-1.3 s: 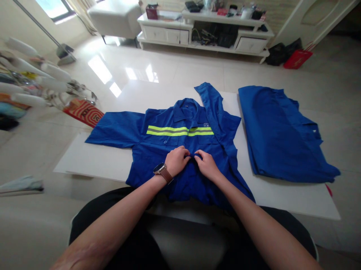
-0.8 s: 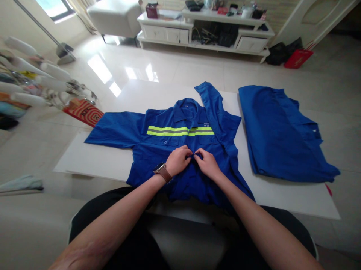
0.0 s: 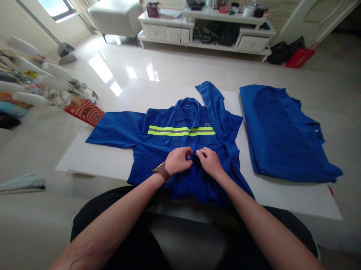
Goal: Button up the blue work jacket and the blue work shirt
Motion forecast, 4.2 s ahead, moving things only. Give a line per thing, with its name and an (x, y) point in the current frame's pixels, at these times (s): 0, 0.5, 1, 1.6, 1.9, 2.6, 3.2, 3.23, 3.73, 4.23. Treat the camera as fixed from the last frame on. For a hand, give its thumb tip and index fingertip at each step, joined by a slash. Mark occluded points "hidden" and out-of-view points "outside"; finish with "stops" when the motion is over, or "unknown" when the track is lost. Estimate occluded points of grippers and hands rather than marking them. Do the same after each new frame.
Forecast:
blue work jacket with reflective stripes: (190, 149) (190, 157) (190, 159) (191, 160) (191, 162) (191, 162) (191, 163) (191, 163) (188, 156) (188, 148)
left hand: (188, 160)/(193, 156) (187, 167)/(185, 154) (187, 161)/(195, 157) (193, 158)/(191, 156) (190, 157)/(190, 156) (190, 156)/(192, 157) (189, 154)/(188, 155) (189, 154)/(187, 154) (177, 161)/(181, 141) (179, 168)/(183, 143)
right hand: (197, 151)/(198, 158) (196, 167)/(199, 168) (192, 164)/(194, 158) (201, 159)/(196, 155) (197, 157)/(194, 156) (196, 154)/(193, 155) (198, 151)/(197, 157) (198, 151)/(197, 158) (200, 161)/(201, 147) (211, 172)/(204, 149)

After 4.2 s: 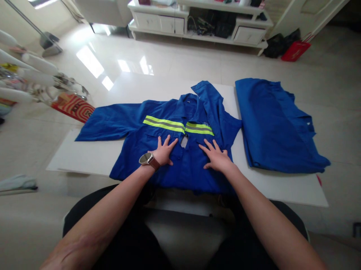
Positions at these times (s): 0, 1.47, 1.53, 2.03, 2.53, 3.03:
blue work jacket with reflective stripes: (183, 143) (180, 118) stops
left hand: (175, 164)/(179, 138) (175, 158)/(172, 137) (175, 154)/(172, 134) (171, 143)/(172, 143) unknown
right hand: (206, 166)/(199, 144) (200, 173)/(194, 147) (198, 167)/(195, 145) (206, 144)/(204, 146) (221, 132)/(220, 132) (200, 153)/(203, 148)

